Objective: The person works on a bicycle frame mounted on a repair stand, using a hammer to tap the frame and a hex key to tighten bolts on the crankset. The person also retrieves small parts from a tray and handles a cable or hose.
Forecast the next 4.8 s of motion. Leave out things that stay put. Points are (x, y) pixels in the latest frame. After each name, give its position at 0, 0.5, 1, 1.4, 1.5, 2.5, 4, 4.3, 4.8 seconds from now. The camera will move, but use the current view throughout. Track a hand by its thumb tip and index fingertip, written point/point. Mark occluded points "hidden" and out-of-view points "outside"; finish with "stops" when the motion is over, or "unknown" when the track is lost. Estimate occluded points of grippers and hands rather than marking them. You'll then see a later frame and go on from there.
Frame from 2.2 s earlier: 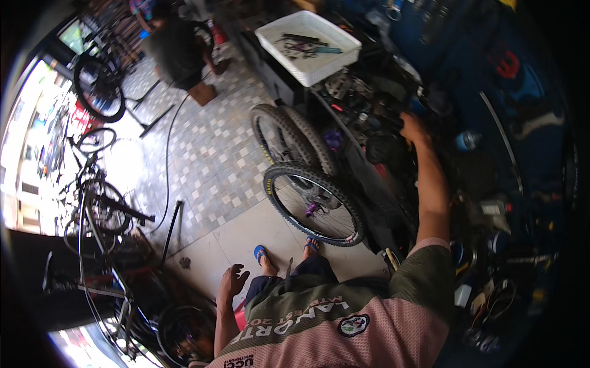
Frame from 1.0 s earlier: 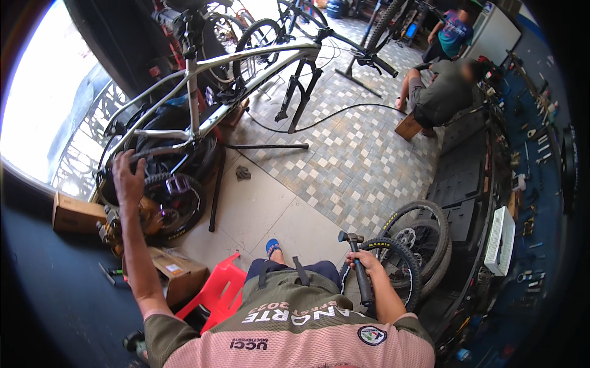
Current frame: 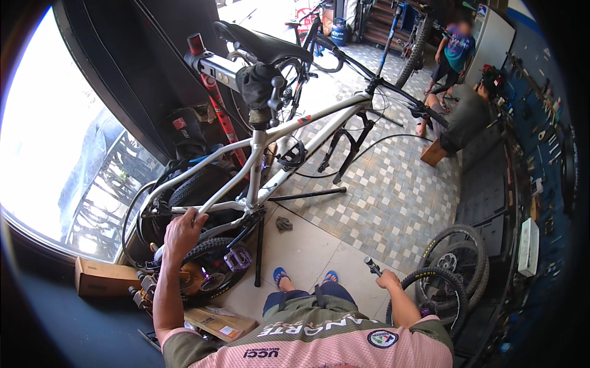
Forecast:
ball-peen hammer with black handle: (380, 274) (360, 291) (374, 298) (372, 295) (369, 297) (289, 253) (166, 120) (173, 179) (262, 177)
black crankset with purple pedals: (242, 236) (242, 236) (242, 236) (242, 236) (242, 236) (242, 236) (242, 236) (242, 236) (263, 231)
left hand: (206, 215)/(195, 219) (205, 209)/(193, 214) (207, 210)/(195, 215) (211, 207)/(199, 213) (222, 208)/(209, 216) (263, 211)/(251, 211) (297, 252)/(300, 251) (294, 229)/(298, 231) (295, 224)/(297, 219)
right hand: (379, 280)/(382, 276) (358, 300)/(363, 301) (372, 310)/(374, 314) (368, 298)/(370, 301) (362, 292)/(363, 296) (296, 235)/(291, 240) (150, 133)/(162, 127) (175, 178)/(181, 169) (255, 184)/(265, 178)

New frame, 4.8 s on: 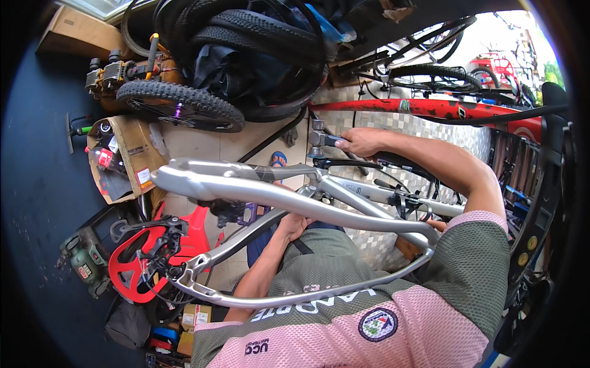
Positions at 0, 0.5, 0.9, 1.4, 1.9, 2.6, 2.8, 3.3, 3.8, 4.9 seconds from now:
ball-peen hammer with black handle: (348, 145) (354, 154) (367, 110) (363, 119) (351, 146) (356, 120) (368, 102) (352, 133) (296, 39) (299, 362)
black crankset with purple pedals: (281, 198) (294, 195) (293, 195) (294, 197) (289, 199) (292, 195) (292, 195) (305, 202) (287, 228) hidden
left hand: (306, 204)/(312, 199) (304, 212)/(303, 202) (304, 211)/(304, 201) (304, 211)/(303, 201) (302, 212)/(303, 206) (304, 213)/(303, 203) (304, 212)/(303, 202) (302, 213)/(303, 205) (282, 229)/(283, 216) (275, 297)/(273, 292)
right hand: (335, 143)/(348, 147) (340, 144)/(349, 146) (350, 106)/(358, 110) (345, 111)/(355, 117) (331, 145)/(344, 149) (339, 114)/(348, 122) (349, 84)/(358, 97) (334, 125)/(346, 132) outside (289, 363)/(294, 361)

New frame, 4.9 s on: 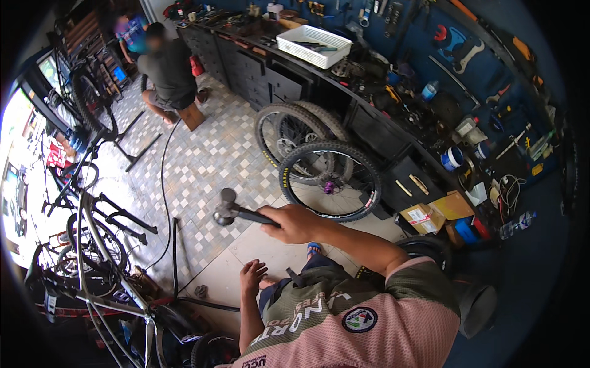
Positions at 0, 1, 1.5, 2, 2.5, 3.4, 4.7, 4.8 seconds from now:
ball-peen hammer with black handle: (254, 216) (376, 105) hidden hidden hidden hidden hidden hidden
small black crank cap tool: hidden hidden hidden (321, 119) (265, 174) (140, 261) (151, 319) (151, 320)
left hand: (256, 261)/(258, 261) (263, 227)/(244, 216) (290, 238)/(271, 240) (286, 240)/(267, 244) (276, 267)/(263, 272) (198, 330)/(209, 346) (202, 333)/(205, 336) (201, 333)/(204, 336)
right hand: (265, 230)/(264, 218) (376, 110)/(381, 104) (382, 95)/(385, 87) (321, 123)/(318, 114) (265, 179)/(260, 175) (142, 268)/(137, 270) (148, 323)/(155, 311) (148, 324)/(155, 312)

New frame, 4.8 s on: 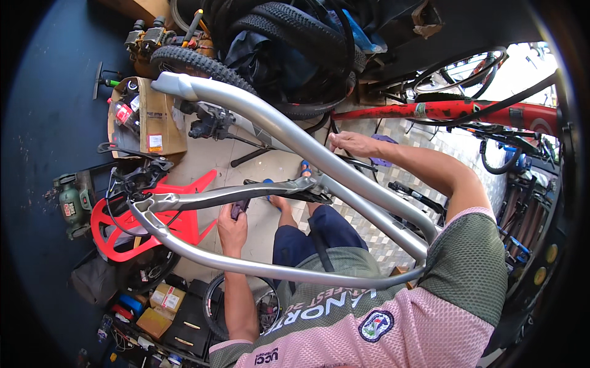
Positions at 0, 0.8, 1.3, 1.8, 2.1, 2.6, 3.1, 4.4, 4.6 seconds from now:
black crankset with purple pedals: (286, 192) (295, 202) (301, 208) (321, 214) (335, 212) (321, 198) (329, 215) (294, 200) (306, 208)
small black crank cap tool: (330, 140) hidden hidden hidden hidden hidden (344, 141) hidden hidden
left hand: (241, 213)/(238, 201) (268, 248)/(268, 227) (279, 255)/(280, 233) (319, 262)/(319, 244) (353, 249)/(352, 236) (323, 209)/(317, 201) (344, 258)/(337, 243) (274, 233)/(267, 224) (296, 247)/(288, 236)
right hand: (331, 136)/(331, 154) (329, 151)/(335, 148) (330, 150)/(334, 149) (346, 148)/(335, 150) (342, 149)/(336, 152) (332, 142)/(335, 146) (353, 149)/(337, 149) (340, 154)/(332, 155) (340, 154)/(333, 155)

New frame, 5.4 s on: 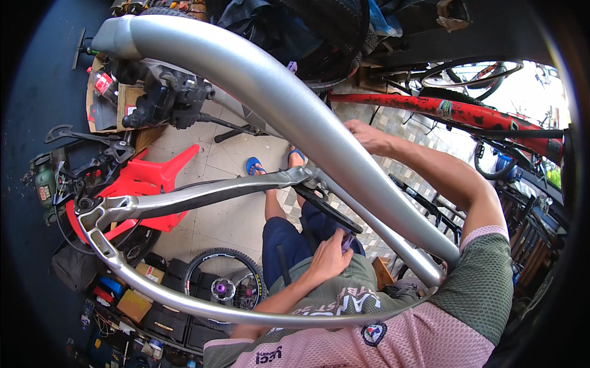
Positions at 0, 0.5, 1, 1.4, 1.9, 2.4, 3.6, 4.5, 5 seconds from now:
black crankset with purple pedals: (324, 208) (315, 196) (326, 205) (323, 216) (325, 217) (327, 208) (322, 201) stops
left hand: (349, 248)/(344, 237) (327, 212)/(321, 203) (345, 240)/(342, 226) (333, 265)/(330, 252) (338, 264)/(335, 251) (350, 248)/(346, 233) (344, 229)/(340, 215) (347, 239)/(342, 223) (347, 237)/(340, 225)
right hand: (340, 145)/(331, 146) (338, 144)/(330, 143) (343, 122)/(343, 123) (335, 124)/(339, 128) (326, 130)/(333, 131) (327, 129)/(335, 132) (325, 129)/(330, 130) (286, 119)/(277, 96) (285, 116)/(277, 93)

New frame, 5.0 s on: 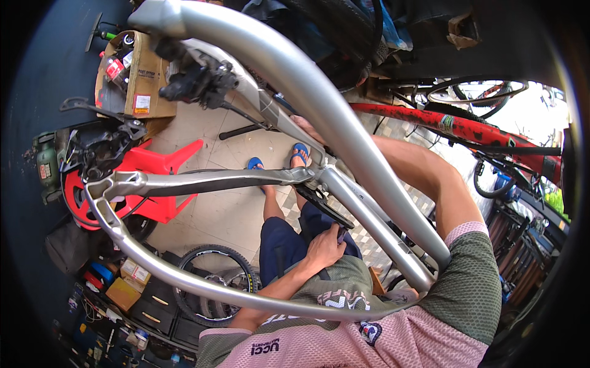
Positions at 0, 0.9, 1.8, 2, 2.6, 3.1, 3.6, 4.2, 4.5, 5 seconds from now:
black crankset with purple pedals: (323, 206) (340, 226) hidden hidden hidden hidden hidden (332, 216) (332, 216) (312, 205)
long metal hex key: hidden hidden hidden hidden hidden hidden (215, 352) (293, 346) (333, 341) (370, 326)
left hand: (343, 240)/(337, 228) (343, 239)/(331, 219) (201, 326)/(206, 317) (206, 340)/(207, 339) (217, 350)/(218, 351) outside (219, 356)/(223, 357) (262, 325)/(266, 319) (332, 260)/(321, 222) (291, 232)/(297, 220)

